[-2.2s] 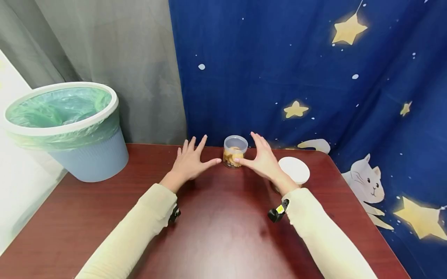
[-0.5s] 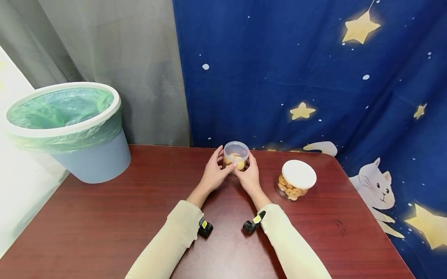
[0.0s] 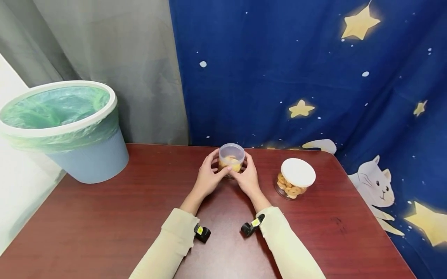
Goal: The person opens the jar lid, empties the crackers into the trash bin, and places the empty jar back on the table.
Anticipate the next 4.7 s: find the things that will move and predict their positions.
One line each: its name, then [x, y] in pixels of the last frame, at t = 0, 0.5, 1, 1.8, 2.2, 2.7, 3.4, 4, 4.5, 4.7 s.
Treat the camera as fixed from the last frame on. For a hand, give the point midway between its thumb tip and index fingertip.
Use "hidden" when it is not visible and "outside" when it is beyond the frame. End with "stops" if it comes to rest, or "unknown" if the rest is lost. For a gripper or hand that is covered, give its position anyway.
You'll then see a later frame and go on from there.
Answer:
clear plastic jar of crackers: [231, 162] [228, 164] [224, 167] stops
translucent round jar lid: [231, 152] [228, 155] [224, 159] stops
left hand: [222, 158] [218, 158] [218, 158] [219, 159] [219, 159] [220, 159] [215, 161] [212, 162] [213, 161] [216, 160]
right hand: [231, 160] [228, 162] [224, 166] stops

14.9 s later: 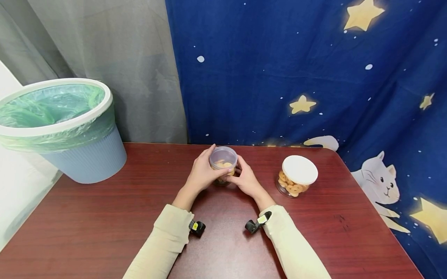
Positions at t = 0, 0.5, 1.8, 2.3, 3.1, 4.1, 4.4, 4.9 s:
translucent round jar lid: [223, 157] [223, 156] [196, 154] [197, 160] [199, 163] stops
left hand: [219, 156] [219, 155] [190, 152] [193, 157] [195, 162] [194, 161] [189, 156] [174, 140]

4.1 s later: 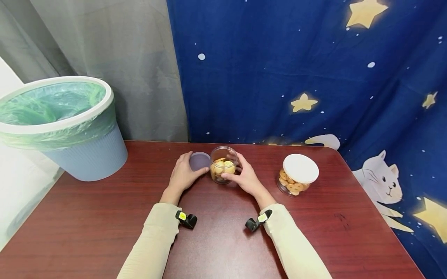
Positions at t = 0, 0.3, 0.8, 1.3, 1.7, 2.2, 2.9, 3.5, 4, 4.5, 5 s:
blue trash bin with green liner: [69, 129] [69, 129] [69, 129] [69, 129] [69, 129] [69, 129] [72, 128] [84, 132] [98, 135] [121, 138] [138, 139]
left hand: [195, 159] [190, 154] [174, 138] [116, 125] [42, 102] outside outside [9, 116] [27, 120] [52, 121] [75, 121]

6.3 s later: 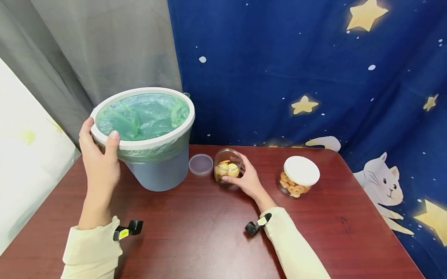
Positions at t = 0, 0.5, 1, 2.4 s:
clear plastic jar of crackers: [228, 167] [232, 169] [238, 162] [209, 109]
right hand: [224, 165] [230, 166] [234, 158] [197, 102]

